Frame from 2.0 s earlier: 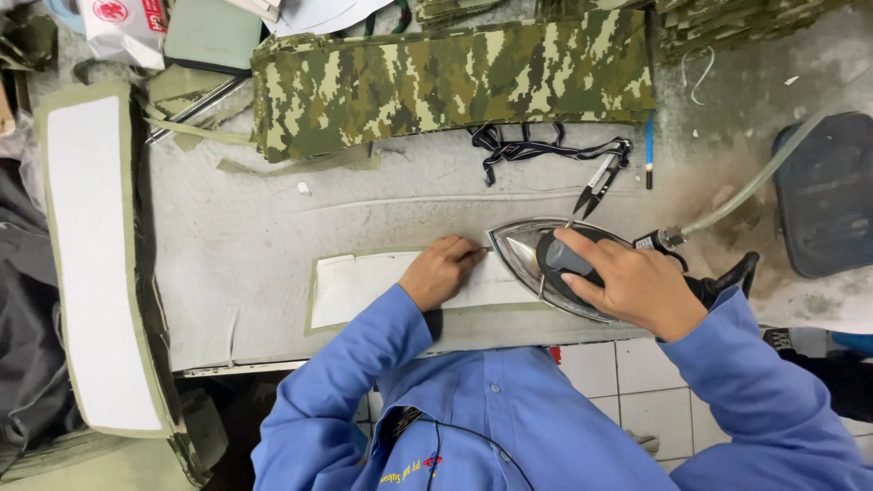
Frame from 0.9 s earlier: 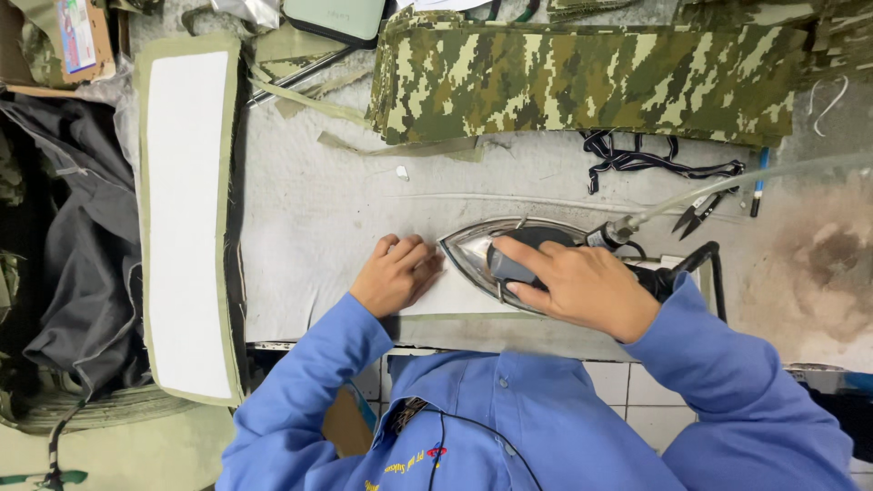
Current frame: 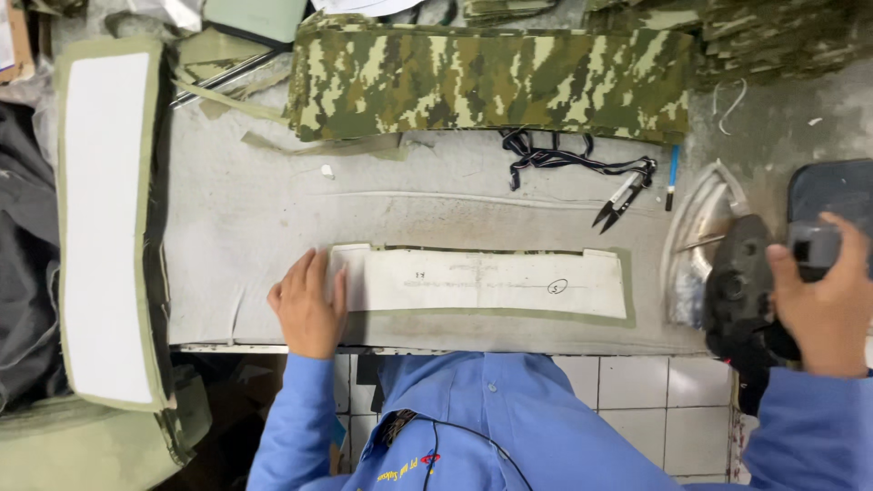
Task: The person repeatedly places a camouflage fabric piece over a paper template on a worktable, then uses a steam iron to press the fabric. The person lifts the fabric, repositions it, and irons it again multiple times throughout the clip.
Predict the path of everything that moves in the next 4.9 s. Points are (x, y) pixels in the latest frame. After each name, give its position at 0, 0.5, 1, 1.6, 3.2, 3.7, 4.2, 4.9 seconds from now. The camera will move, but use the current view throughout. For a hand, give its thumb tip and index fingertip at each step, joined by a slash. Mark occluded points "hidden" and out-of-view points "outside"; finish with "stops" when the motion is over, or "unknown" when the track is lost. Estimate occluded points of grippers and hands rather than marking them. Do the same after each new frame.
steam iron: (730, 273) (772, 261) (816, 248) stops
paper template: (477, 281) (477, 281) (474, 286) (478, 189) stops
camouflage fabric piece with white lining: (480, 311) (480, 311) (480, 311) (477, 281) (491, 76) stops
camouflage fabric piece with white lining: (106, 229) (106, 229) (106, 229) (106, 229) (85, 231) (102, 202) (174, 207) (480, 280)
left hand: (344, 279)/(326, 260) (334, 282)/(326, 273) (328, 282)/(315, 275) (342, 297)/(322, 272) (55, 63)/(26, 67) (101, 198)/(56, 217) (190, 216)/(155, 194) (385, 261)/(378, 252)

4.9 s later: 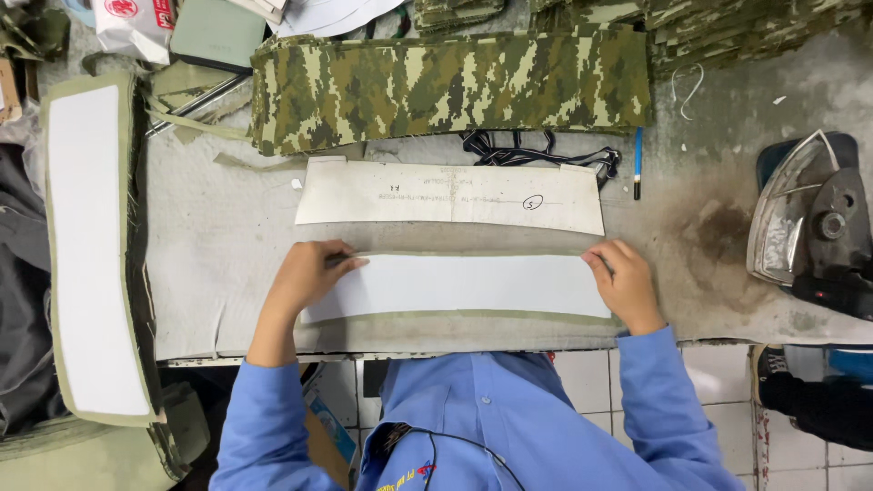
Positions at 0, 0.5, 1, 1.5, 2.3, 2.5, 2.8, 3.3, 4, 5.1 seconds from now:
paper template: (450, 195) (457, 198) (463, 281) (466, 278) (467, 283) (462, 280) (451, 282) stops
thread snips: (584, 197) (584, 197) (584, 197) (584, 197) (580, 187) (510, 197) (399, 220) (373, 227) (375, 228) (578, 230)
camouflage fabric piece with white lining: (457, 284) (466, 304) (466, 304) (466, 304) (466, 304) (466, 304) (466, 304) (460, 307) (467, 311) (453, 311)
left hand: (360, 271)/(354, 263) (308, 213)/(298, 210) (322, 299)/(315, 294) (325, 300)/(317, 294) (320, 296)/(321, 291) (321, 293)/(322, 287) (332, 294)/(334, 276) (360, 289)/(359, 270) (363, 294)/(362, 273) (557, 248)/(555, 253)
right hand: (584, 261)/(587, 265) (609, 220)/(615, 202) (612, 298)/(610, 283) (614, 298)/(612, 282) (584, 195)/(573, 194) (515, 211)/(505, 204) (386, 243)/(403, 214) (357, 251)/(366, 220) (364, 251)/(366, 221) (576, 250)/(581, 219)

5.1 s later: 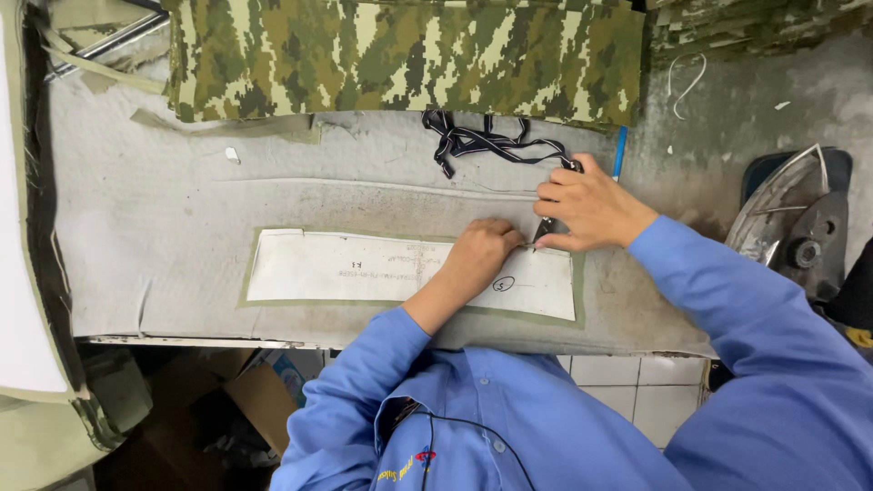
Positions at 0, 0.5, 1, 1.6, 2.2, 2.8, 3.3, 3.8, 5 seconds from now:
steam iron: (795, 239) (795, 239) (790, 240) (582, 302) (462, 266) (396, 251) (444, 287) (755, 255) (738, 259)
paper template: (409, 271) (415, 268) (414, 271) (401, 262) (383, 272) (334, 273) (346, 271) (424, 184) (424, 184)
thread snips: (546, 228) (557, 170) (557, 170) (557, 170) (557, 170) (557, 170) (557, 170) (557, 170) hidden
camouflage fabric piece with white lining: (406, 300) (412, 299) (406, 299) (396, 280) (385, 300) (339, 300) (347, 302) (420, 310) (430, 302)
left hand: (519, 247)/(517, 252) (518, 266)/(526, 257) (517, 265)/(521, 257) (499, 268)/(501, 260) (344, 261)/(357, 253) (290, 261)/(285, 256) (297, 272)/(295, 250) (270, 276)/(263, 267) (233, 289)/(229, 254)
right hand: (538, 253)/(548, 219) (586, 236)/(580, 179) outside/(846, 229) (582, 314)/(605, 282) (406, 293)/(422, 253) (323, 282)/(337, 235) (390, 320)/(404, 279) (833, 232)/(848, 264) (338, 322)/(321, 296)

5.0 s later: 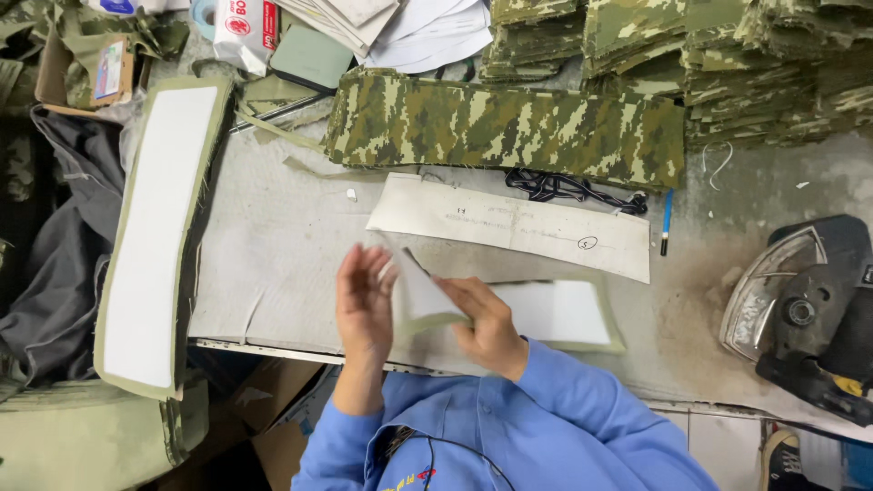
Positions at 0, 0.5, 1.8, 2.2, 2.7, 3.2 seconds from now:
camouflage fabric piece with white lining: (518, 308) (529, 133) (501, 124) stops
camouflage fabric piece with white lining: (158, 235) (158, 235) (162, 195) (461, 416) (486, 300) (491, 302)
left hand: (362, 281)/(360, 255) (428, 120)/(415, 118) (169, 250)/(119, 251) (420, 410)/(427, 388) (393, 270)/(384, 265) (380, 206)/(373, 202)
right hand: (446, 314)/(434, 290) (650, 172)/(752, 162) (569, 279)/(576, 273) (548, 414)/(543, 395) (622, 295)/(632, 300) (643, 261)/(651, 245)

